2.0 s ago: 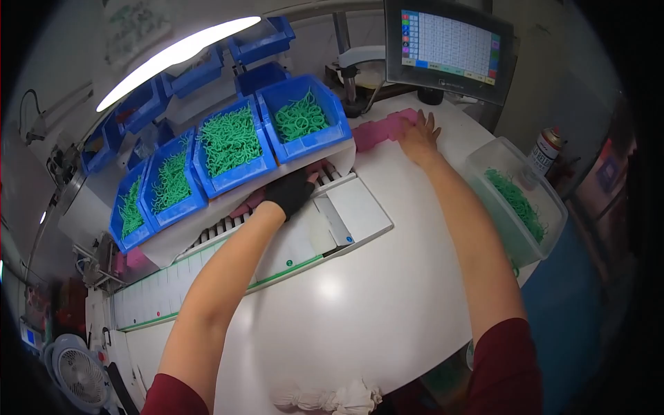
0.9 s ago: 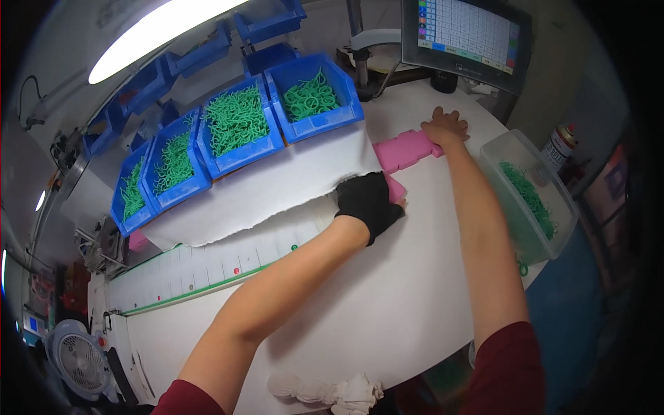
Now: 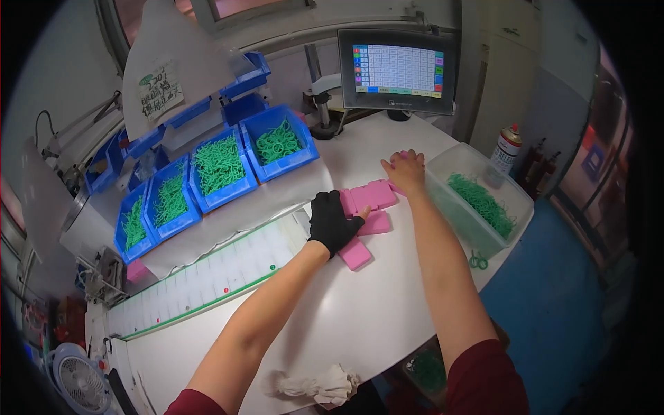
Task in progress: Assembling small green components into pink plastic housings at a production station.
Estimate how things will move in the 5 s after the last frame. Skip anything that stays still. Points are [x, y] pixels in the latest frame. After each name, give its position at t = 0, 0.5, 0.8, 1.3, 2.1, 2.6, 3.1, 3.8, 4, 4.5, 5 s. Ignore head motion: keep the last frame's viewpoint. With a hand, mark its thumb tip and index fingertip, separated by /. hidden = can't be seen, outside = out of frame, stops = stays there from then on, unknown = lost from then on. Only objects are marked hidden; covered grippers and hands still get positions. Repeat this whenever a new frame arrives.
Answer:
pink rubber mold: hidden hidden hidden hidden hidden hidden [302, 355] [286, 365] [261, 375] [206, 389] [167, 394]
pink rubber mold: hidden [390, 257] [390, 257] [390, 257] [390, 257] [390, 257] [395, 271] [326, 305] [335, 304] [273, 304] [195, 358]
pink rubber mold: hidden hidden hidden hidden hidden hidden [330, 290] [330, 290] [330, 290] [282, 305] [191, 368]
pink rubber mold: hidden hidden hidden [360, 268] [361, 270] [360, 268] [349, 280] [349, 280] [349, 280] [309, 297] [215, 358]
pink rubber mold: hidden [364, 241] [365, 243] [366, 247] [366, 247] [366, 247] [366, 247] [366, 247] [366, 247] [333, 280] [230, 346]
pink rubber mold: [359, 199] [373, 221] [367, 230] [383, 232] [383, 232] [383, 232] [383, 232] [383, 232] [392, 227] [365, 270] [263, 330]
pink rubber mold: [381, 193] [382, 207] [384, 208] [389, 211] [389, 211] [389, 211] [389, 211] [386, 209] [392, 207] [382, 244] [282, 311]
pink rubber mold: [399, 172] [392, 171] [390, 186] [400, 199] [400, 199] [400, 199] [400, 199] [398, 197] [397, 197] [401, 233] [299, 303]
clear plastic tub of green parts: [478, 200] [478, 200] [478, 200] [480, 201] [499, 209] [503, 213] stops
left hand: [368, 213]/[338, 198] [374, 255]/[351, 233] [386, 282]/[354, 245] [372, 289]/[344, 250] [366, 287]/[345, 249] [367, 282]/[347, 246] [318, 319]/[293, 280] [307, 315]/[300, 294] [351, 335]/[316, 294] [291, 324]/[265, 292] [215, 376]/[186, 349]
right hand: [383, 164]/[395, 162] [376, 178]/[386, 169] [368, 193]/[381, 186] [477, 229]/[487, 222] [507, 247]/[513, 246] [457, 263]/[465, 248] [393, 296]/[405, 256] [377, 216]/[387, 200] [387, 196]/[397, 180] [379, 246]/[387, 224] [292, 325]/[294, 287]

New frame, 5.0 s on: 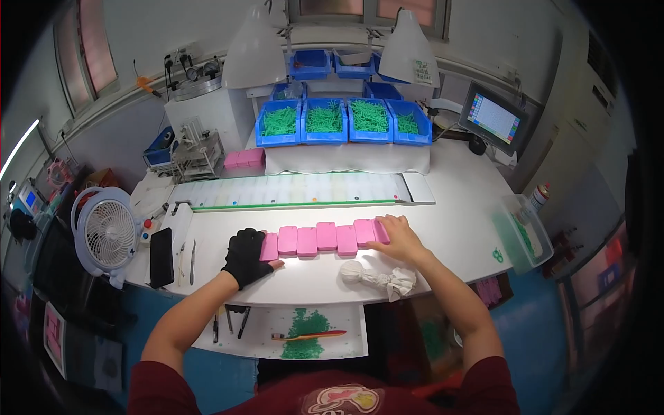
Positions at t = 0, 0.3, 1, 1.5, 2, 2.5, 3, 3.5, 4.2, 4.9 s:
pink rubber mold: [273, 244] [244, 244] stops
pink rubber mold: [381, 230] [381, 231] [380, 234] [375, 235] [385, 227] [295, 304] [300, 312] [310, 306] [315, 309] [300, 320]
small green branched piece: hidden hidden hidden hidden hidden hidden hidden hidden [317, 309] [302, 318]
left hand: [278, 268]/[264, 235] [314, 263]/[301, 220] [298, 270]/[290, 224] [272, 262]/[266, 228] [268, 253]/[268, 245] [300, 319]/[295, 291] [299, 328]/[288, 299] [307, 317]/[299, 298] [300, 313]/[296, 290] [309, 334]/[291, 307]
right hand: [370, 243]/[378, 220] [353, 263]/[352, 217] [371, 251]/[372, 209] [362, 257]/[366, 222] [384, 249]/[389, 213] [317, 319]/[320, 289] [310, 309]/[302, 303] [313, 310]/[305, 306] [328, 304]/[316, 302] [312, 318]/[310, 320]

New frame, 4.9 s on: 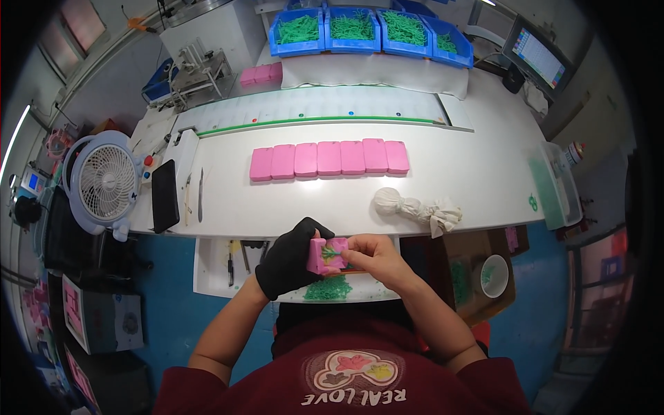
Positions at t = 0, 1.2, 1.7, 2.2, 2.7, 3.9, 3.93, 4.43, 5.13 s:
pink rubber mold: [328, 256] [304, 259] [312, 262] [303, 250] [316, 254] [275, 238] [276, 239] [277, 239] [272, 236]
small green branched piece: [330, 253] [306, 264] [321, 270] [315, 256] [323, 253] [326, 245] stops
left hand: [338, 273]/[318, 240] [316, 286]/[291, 250] [309, 266]/[306, 238] [283, 253]/[316, 236] [313, 273]/[325, 221] [307, 240]/[303, 217] [309, 243]/[304, 219] [311, 248]/[307, 224] [307, 241]/[308, 221]
right hand: [341, 254]/[339, 255] [344, 259]/[341, 252] [331, 266]/[329, 264] [340, 247]/[337, 244] [333, 260]/[331, 262] [343, 250]/[338, 249] stops

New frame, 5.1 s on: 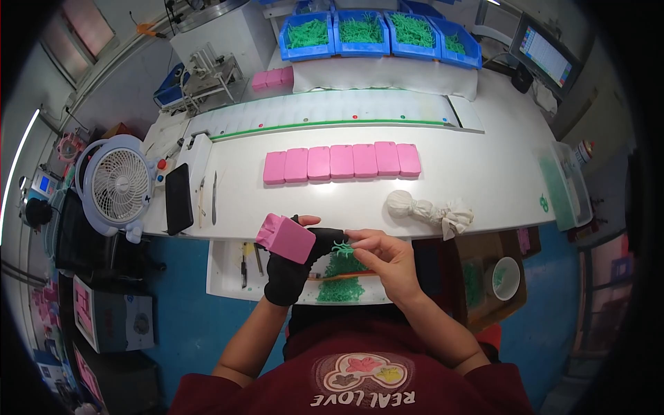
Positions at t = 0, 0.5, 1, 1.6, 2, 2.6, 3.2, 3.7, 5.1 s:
pink rubber mold: [286, 239] [290, 244] [295, 234] [324, 209] [342, 214] [340, 213] [333, 217] [339, 210] [359, 108]
knotted white cloth pouch: [430, 212] [430, 212] [430, 212] [430, 212] [430, 212] [430, 212] [365, 208] [423, 201] [436, 217]
small green branched piece: [342, 249] [340, 249] [346, 242] [464, 43] [385, 12] hidden hidden hidden hidden
left hand: [321, 243]/[322, 224] [320, 247]/[321, 230] [322, 243]/[323, 224] [329, 228]/[324, 211] [345, 241]/[337, 209] [342, 231]/[332, 201] [346, 232]/[326, 212] [342, 229]/[329, 198] [360, 128]/[357, 102]
right hand: [357, 253]/[353, 249] [357, 249]/[355, 246] [362, 242]/[361, 240] [474, 49]/[474, 51] [395, 15]/[399, 16] [421, 195]/[420, 175] [388, 218]/[364, 198] [436, 216]/[425, 194] [385, 238]/[377, 233]

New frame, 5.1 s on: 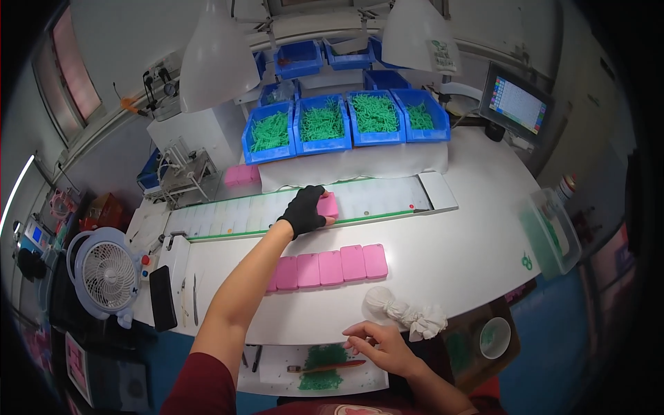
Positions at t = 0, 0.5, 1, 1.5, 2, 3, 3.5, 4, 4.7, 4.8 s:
pink rubber mold: [375, 260] [375, 260] [375, 260] [375, 260] [375, 260] [306, 340] [317, 328] [332, 329] [318, 348] [313, 347]
pink rubber mold: [327, 205] [252, 197] [264, 201] [373, 193] [203, 238] stops
knotted white cloth pouch: [405, 313] [405, 313] [405, 313] [405, 313] [391, 304] [430, 286] stops
left hand: [329, 225]/[326, 197] [257, 213]/[251, 189] [266, 218]/[259, 198] [372, 210]/[365, 188] [377, 254]/[365, 222] [311, 365]/[292, 328] [312, 351]/[302, 331] [323, 348]/[311, 328] [320, 368]/[305, 340] [320, 367]/[299, 340]
right hand: [353, 340]/[346, 335] [361, 343]/[355, 340] [355, 346]/[349, 340] [365, 350]/[359, 344] [402, 315]/[405, 298] [309, 345]/[298, 341] [322, 343]/[313, 329] [331, 342]/[332, 325] [322, 346]/[310, 343] [321, 346]/[312, 344]

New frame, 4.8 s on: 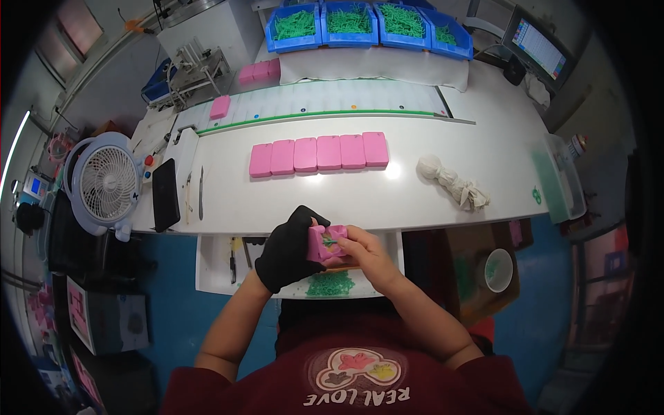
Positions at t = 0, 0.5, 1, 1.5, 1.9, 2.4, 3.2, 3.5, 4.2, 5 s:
pink rubber mold: [327, 244] [326, 250] [323, 253] [317, 251] [306, 240] [311, 245] [308, 240] [288, 223] [276, 237] [276, 236]
small green branched piece: [329, 242] [330, 247] [328, 249] [323, 256] [316, 243] [319, 242] [319, 238] [322, 237] [335, 239] [337, 238]
left hand: [336, 263]/[317, 227] [336, 270]/[320, 232] [327, 269]/[314, 235] [310, 255]/[305, 226] [284, 243]/[319, 223] [314, 260]/[322, 217] [323, 254]/[312, 199] [290, 222]/[288, 195] [292, 232]/[307, 221] [290, 229]/[306, 218]
right hand: [340, 237]/[328, 235] [340, 248]/[340, 252] [340, 255]/[336, 254] [337, 251]/[333, 251] [335, 242]/[333, 237] [331, 246]/[329, 249] [327, 248]/[325, 246] [334, 243]/[330, 239] [352, 242]/[346, 237] [352, 240]/[347, 235]

